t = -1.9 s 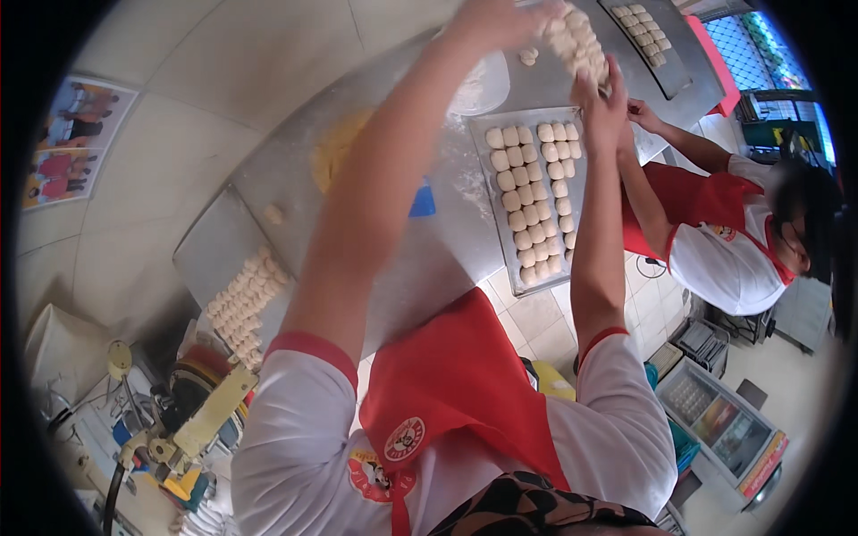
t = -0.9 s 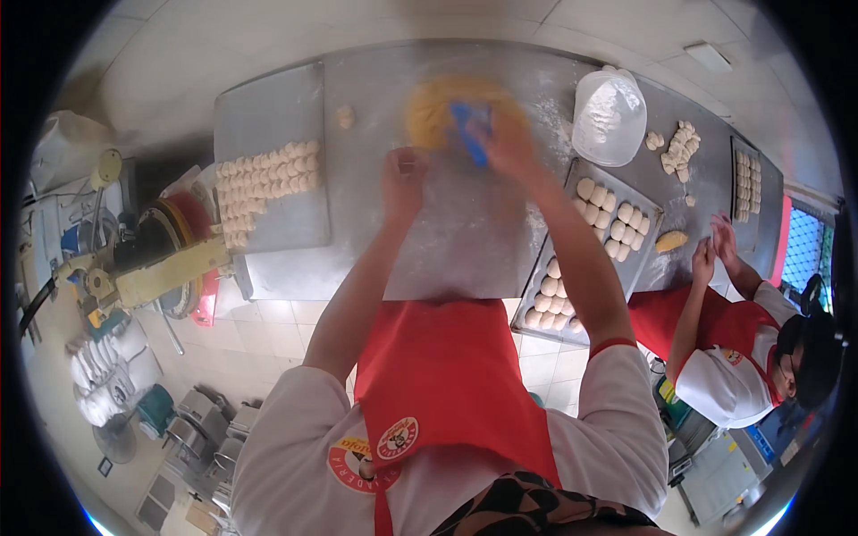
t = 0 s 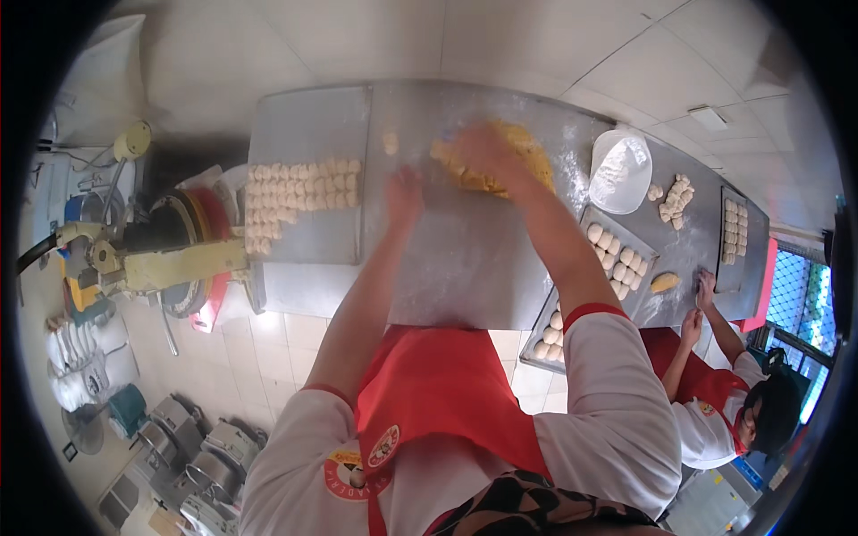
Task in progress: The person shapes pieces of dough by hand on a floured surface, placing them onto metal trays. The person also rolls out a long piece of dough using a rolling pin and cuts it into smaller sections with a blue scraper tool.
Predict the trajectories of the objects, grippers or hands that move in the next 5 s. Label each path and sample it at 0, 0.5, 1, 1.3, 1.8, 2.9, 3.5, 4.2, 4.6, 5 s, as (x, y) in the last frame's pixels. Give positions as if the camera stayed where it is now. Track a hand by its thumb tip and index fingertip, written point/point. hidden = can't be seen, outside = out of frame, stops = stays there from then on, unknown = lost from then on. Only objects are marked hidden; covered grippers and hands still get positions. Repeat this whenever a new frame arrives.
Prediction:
blue dough scraper: (474, 134) (503, 164) (470, 154) (478, 180) (460, 134) (460, 200) (522, 176) (545, 171) (528, 159) (528, 159)
elongated yellow dough portion: hidden hidden (465, 190) (456, 210) (457, 211) (436, 249) (431, 250) (433, 118) (454, 171) (454, 171)
white plastic flour container: (621, 172) (621, 172) (621, 172) (621, 172) (621, 172) (621, 172) (621, 172) (621, 172) (644, 171) (643, 168)
left hand: (412, 175)/(400, 170) (473, 158)/(456, 138) (453, 178)/(438, 152) (435, 202)/(421, 178) (448, 211)/(413, 184) (425, 253)/(401, 212) (427, 288)/(443, 257) (448, 124)/(422, 96) (476, 217)/(475, 188) (441, 255)/(437, 239)
right hand: (448, 150)/(454, 141) (505, 154)/(517, 157) (469, 164)/(474, 162) (474, 185)/(477, 179) (462, 136)/(465, 124) (459, 207)/(464, 191) (517, 171)/(528, 164) (555, 165)/(561, 163) (611, 152)/(609, 147) (649, 192)/(659, 194)

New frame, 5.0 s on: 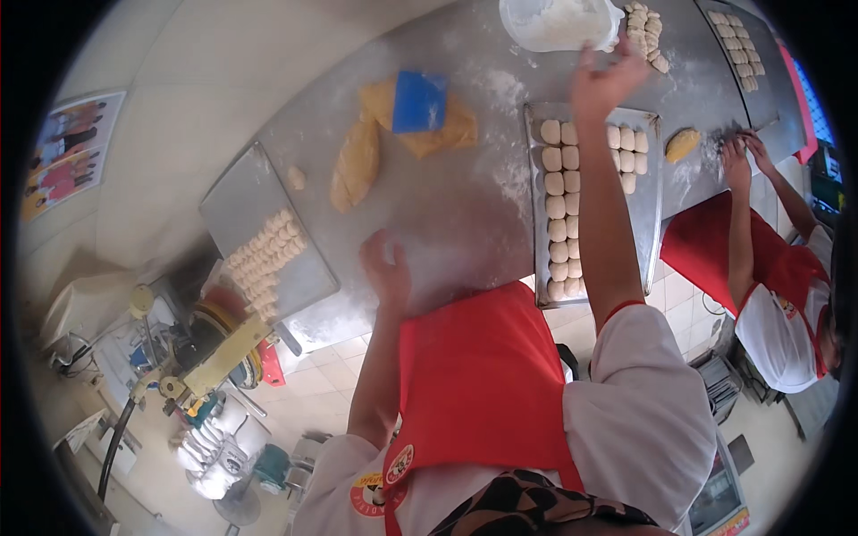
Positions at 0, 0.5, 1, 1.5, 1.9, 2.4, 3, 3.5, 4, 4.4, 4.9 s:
blue dough scraper: (420, 102) (420, 102) (420, 102) (425, 97) (518, 93) (500, 74) (504, 122) (546, 198) (455, 221) (444, 215) (382, 149)
elongated yellow dough portion: (355, 163) (365, 145) (407, 160) (412, 181) (421, 218) (421, 218) (421, 218) (435, 206) (382, 208) (381, 222) (365, 271)
left hand: (399, 243)/(386, 230) (379, 166)/(349, 135) (371, 124)/(358, 122) (396, 192)/(362, 175) (371, 257)/(355, 251) (373, 248)/(357, 244) (370, 236)/(356, 230) (446, 220)/(433, 189) (375, 194)/(344, 177) (381, 204)/(340, 175) (372, 277)/(355, 263)
right hand: (590, 49)/(606, 44) (544, 91)/(551, 79) (449, 170)/(468, 147) (422, 93)/(450, 67) (508, 85)/(520, 81) (499, 62)/(509, 52) (504, 107)/(508, 103) (547, 180)/(563, 176) (465, 207)/(478, 193) (444, 196)/(462, 185) (391, 278)/(376, 250)

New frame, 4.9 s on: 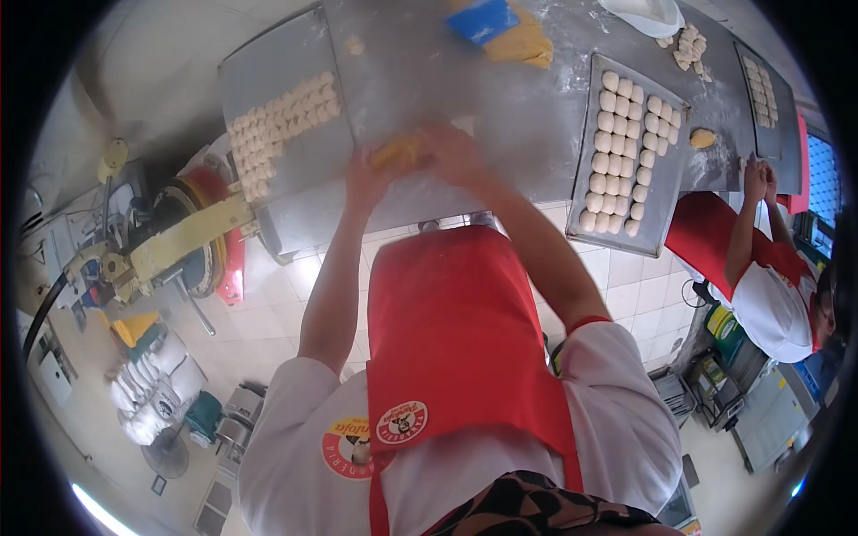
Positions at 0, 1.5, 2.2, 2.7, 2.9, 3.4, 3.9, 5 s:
elongated yellow dough portion: (401, 153) (458, 125) (468, 145) (457, 170) (459, 183) (455, 189) (376, 190) (358, 193)
left hand: (408, 161)/(389, 145) (485, 105)/(476, 73) (480, 132)/(471, 102) (455, 225)/(452, 195) (446, 198)/(439, 168) (421, 212)/(412, 181) (308, 214)/(298, 199) (435, 169)/(425, 158)
right hand: (427, 168)/(423, 133) (498, 111)/(519, 87) (492, 132)/(503, 104) (497, 209)/(490, 182) (466, 196)/(461, 166) (470, 203)/(460, 178) (433, 161)/(432, 138) (435, 160)/(436, 145)

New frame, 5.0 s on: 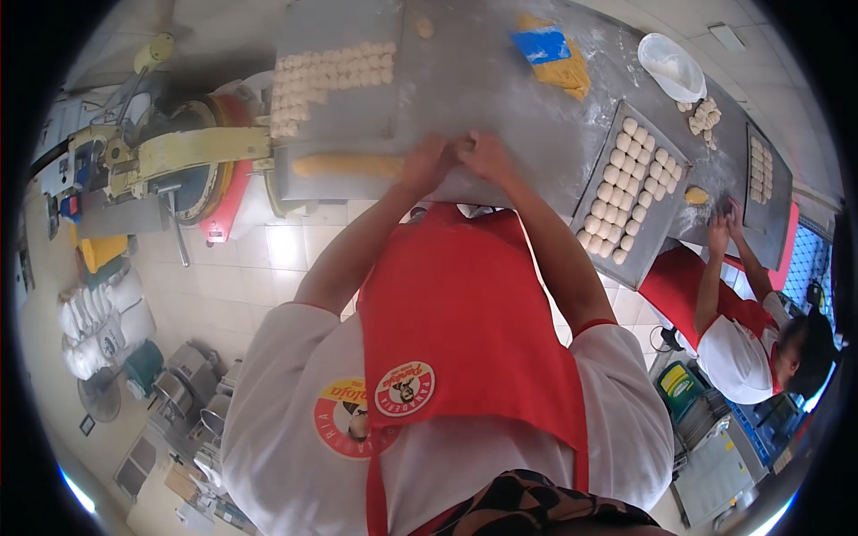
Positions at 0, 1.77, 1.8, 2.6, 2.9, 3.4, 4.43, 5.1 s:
small white dough ball: hidden (509, 130) (510, 132) (531, 144) (544, 159) (538, 164) (539, 150) (528, 172)
left hand: (458, 158)/(451, 146) (494, 122)/(500, 117) (495, 122)/(501, 118) (511, 142)/(509, 132) (521, 157)/(522, 149) (519, 168)/(521, 158) (497, 166)/(497, 154) (509, 167)/(515, 154)
right hand: (459, 151)/(462, 139) (505, 128)/(516, 103) (507, 128)/(516, 106) (521, 140)/(519, 137) (530, 157)/(531, 151) (526, 174)/(528, 162) (511, 137)/(527, 121) (513, 177)/(527, 162)

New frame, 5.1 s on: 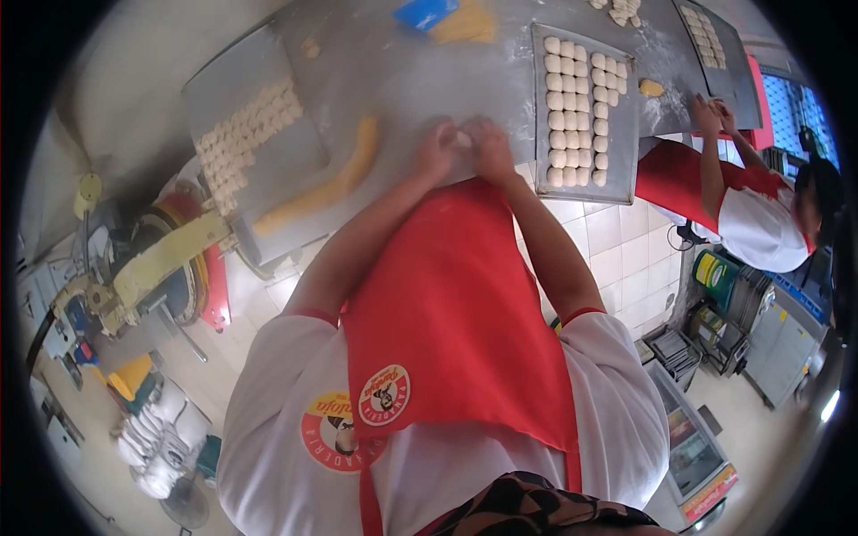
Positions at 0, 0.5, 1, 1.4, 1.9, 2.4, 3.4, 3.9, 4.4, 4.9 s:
small white dough ball: (463, 138) (604, 116) (619, 102) (617, 103) (614, 96) stops
small white dough ball: hidden hidden hidden hidden hidden hidden (295, 147) (417, 96) (430, 96) (451, 96)
left hand: (449, 138)/(449, 123) (558, 124)/(563, 107) (600, 126)/(607, 100) (578, 121)/(580, 99) (374, 143)/(345, 137) (394, 158)/(379, 144) (298, 139)/(292, 134) (409, 99)/(416, 99) (420, 90)/(429, 87) (436, 99)/(433, 88)
right hand: (456, 147)/(463, 126) (592, 122)/(595, 117) (612, 101)/(617, 101) (613, 104)/(616, 112) (610, 96)/(610, 100) (386, 146)/(385, 135) (423, 107)/(422, 107) (427, 94)/(426, 91) (437, 98)/(431, 73) (449, 95)/(446, 89)

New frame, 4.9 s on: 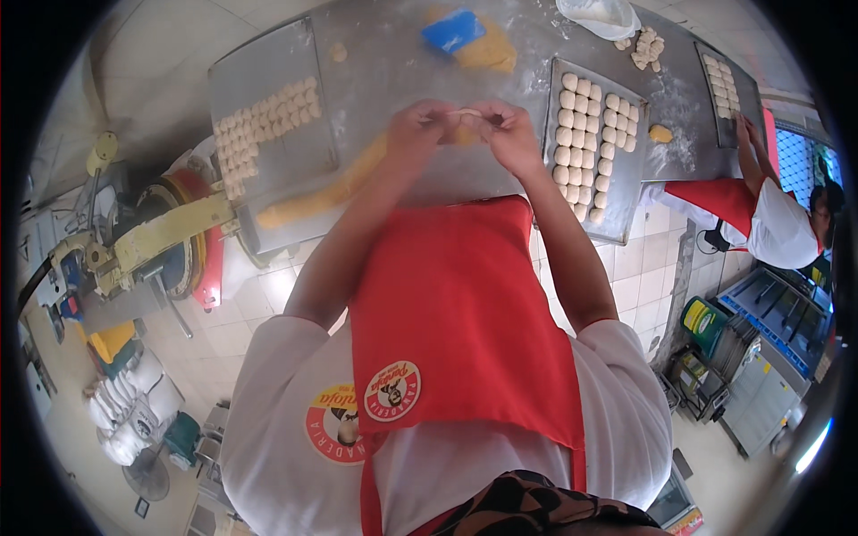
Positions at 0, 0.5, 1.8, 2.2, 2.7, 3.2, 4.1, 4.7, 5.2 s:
small white dough ball: (466, 121) (484, 148) (484, 142) (485, 134) (477, 153) (499, 158) (610, 158) (613, 133) hidden
left hand: (451, 121)/(451, 110) (480, 146)/(479, 136) (478, 149)/(477, 144) (472, 156)/(461, 140) (463, 159)/(464, 147) (497, 156)/(500, 148) (589, 174)/(600, 153) (395, 152)/(376, 135) (389, 162)/(385, 150)
right hand: (464, 120)/(463, 113) (486, 147)/(488, 136) (489, 145)/(489, 133) (464, 126)/(473, 109) (485, 156)/(485, 138) (499, 166)/(509, 153) (612, 155)/(617, 157) (600, 121)/(608, 115) (387, 155)/(393, 142)

